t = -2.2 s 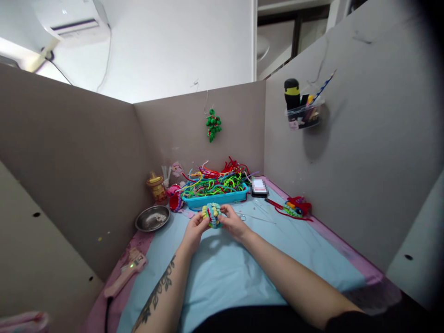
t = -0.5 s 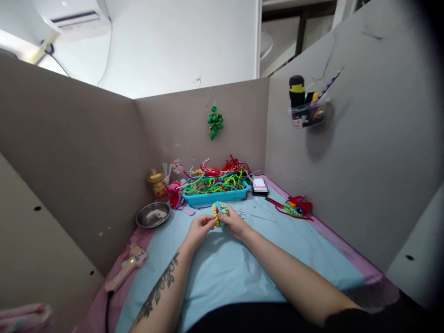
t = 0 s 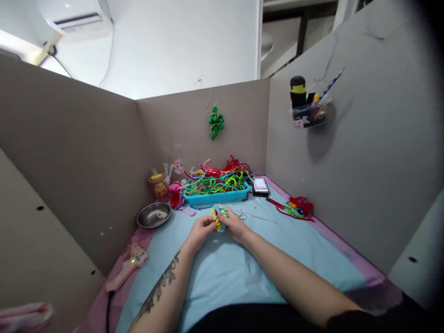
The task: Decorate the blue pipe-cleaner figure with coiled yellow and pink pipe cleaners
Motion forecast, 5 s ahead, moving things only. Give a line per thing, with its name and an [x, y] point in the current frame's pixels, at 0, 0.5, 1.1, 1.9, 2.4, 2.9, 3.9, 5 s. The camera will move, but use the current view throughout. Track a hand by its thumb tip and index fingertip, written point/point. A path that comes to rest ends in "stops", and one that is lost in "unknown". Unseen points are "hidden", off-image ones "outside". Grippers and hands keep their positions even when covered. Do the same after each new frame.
left hand: [219, 224]/[218, 225] [219, 220]/[219, 217] [220, 227]/[219, 219] [213, 222]/[212, 222] [217, 224]/[216, 221] [210, 214]/[216, 219] [215, 218]/[216, 212] [217, 225]/[211, 208]
right hand: [218, 214]/[218, 209] [218, 212]/[219, 206] [218, 217]/[218, 203] [215, 233]/[212, 210] [220, 214]/[217, 204] [234, 203]/[218, 199] [224, 217]/[220, 203] [218, 223]/[218, 205]

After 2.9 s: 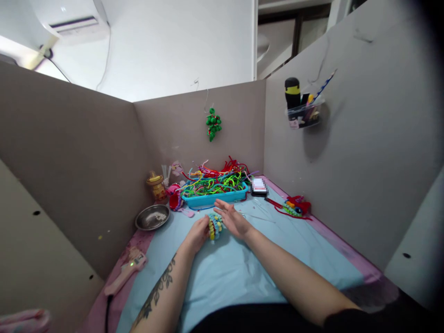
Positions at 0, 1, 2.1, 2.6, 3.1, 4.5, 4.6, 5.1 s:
blue and yellow pipe-cleaner figure: [215, 226] [215, 213] [213, 217] [213, 216] [214, 215] [212, 211] stops
left hand: [209, 215]/[215, 220] [213, 219]/[214, 213] [216, 226]/[209, 209] [214, 225]/[203, 204] [210, 223]/[202, 205] [209, 218]/[201, 205] stops
right hand: [232, 203]/[217, 200] [223, 218]/[219, 203] [216, 224]/[217, 206] [216, 224]/[218, 205] [221, 221]/[220, 201] [222, 212]/[224, 199] stops

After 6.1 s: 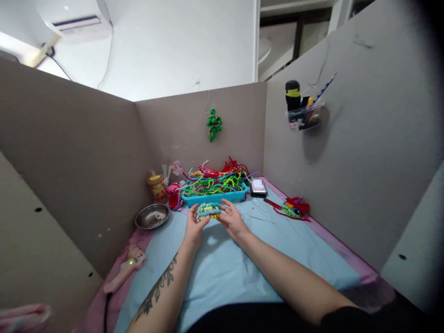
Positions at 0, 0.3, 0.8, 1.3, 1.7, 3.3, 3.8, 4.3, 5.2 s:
blue and yellow pipe-cleaner figure: [210, 211] [210, 210] [211, 209] [210, 214] [212, 226] stops
left hand: [209, 217]/[199, 205] [208, 215]/[199, 204] [206, 216]/[199, 204] [205, 225]/[199, 208] [201, 230]/[201, 210] [182, 219]/[182, 213] [192, 219]/[194, 216] unknown
right hand: [219, 215]/[223, 201] [220, 215]/[223, 200] [220, 216]/[224, 200] [223, 223]/[219, 206] [224, 228]/[214, 212] unknown

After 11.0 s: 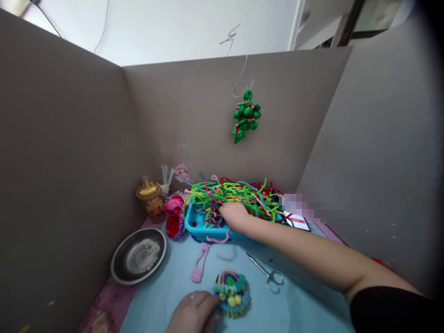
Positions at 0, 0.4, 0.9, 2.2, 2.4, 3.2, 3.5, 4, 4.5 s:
red pipe cleaner: hidden hidden hidden [202, 239] [217, 253] [198, 284] [226, 253] [232, 185] [231, 185]
bunch of green and multicolored pipe cleaners: [234, 195] [230, 202] [241, 220] [232, 201] [232, 201] [232, 201] [232, 201] [232, 201] [232, 197]
right hand: [224, 215]/[223, 215] [222, 195]/[219, 197] [248, 228]/[245, 228] [271, 222]/[266, 223] [282, 228]/[278, 230] outside/[228, 324] [261, 284]/[256, 283] [262, 186]/[262, 187] [228, 204]/[218, 198]

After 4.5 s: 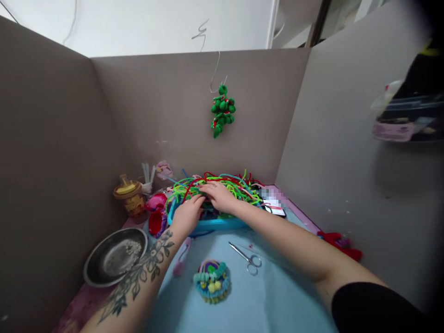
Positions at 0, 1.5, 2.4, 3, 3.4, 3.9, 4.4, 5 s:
hot pink pipe cleaner: hidden [223, 245] [165, 276] [200, 262] [206, 256] [242, 262] [255, 302] [258, 299]
bunch of green and multicolored pipe cleaners: [214, 191] [220, 206] stops
left hand: [203, 209]/[207, 202] [200, 260]/[202, 257] [198, 289]/[201, 277] [207, 306]/[209, 274] [211, 303]/[210, 285] [209, 301]/[208, 279] [212, 303]/[211, 282] [217, 311]/[217, 299]
right hand: [209, 197]/[200, 193] [244, 236]/[243, 233] [223, 288]/[221, 282] [215, 317]/[209, 324] [221, 306]/[216, 314] [222, 301]/[218, 311] stops

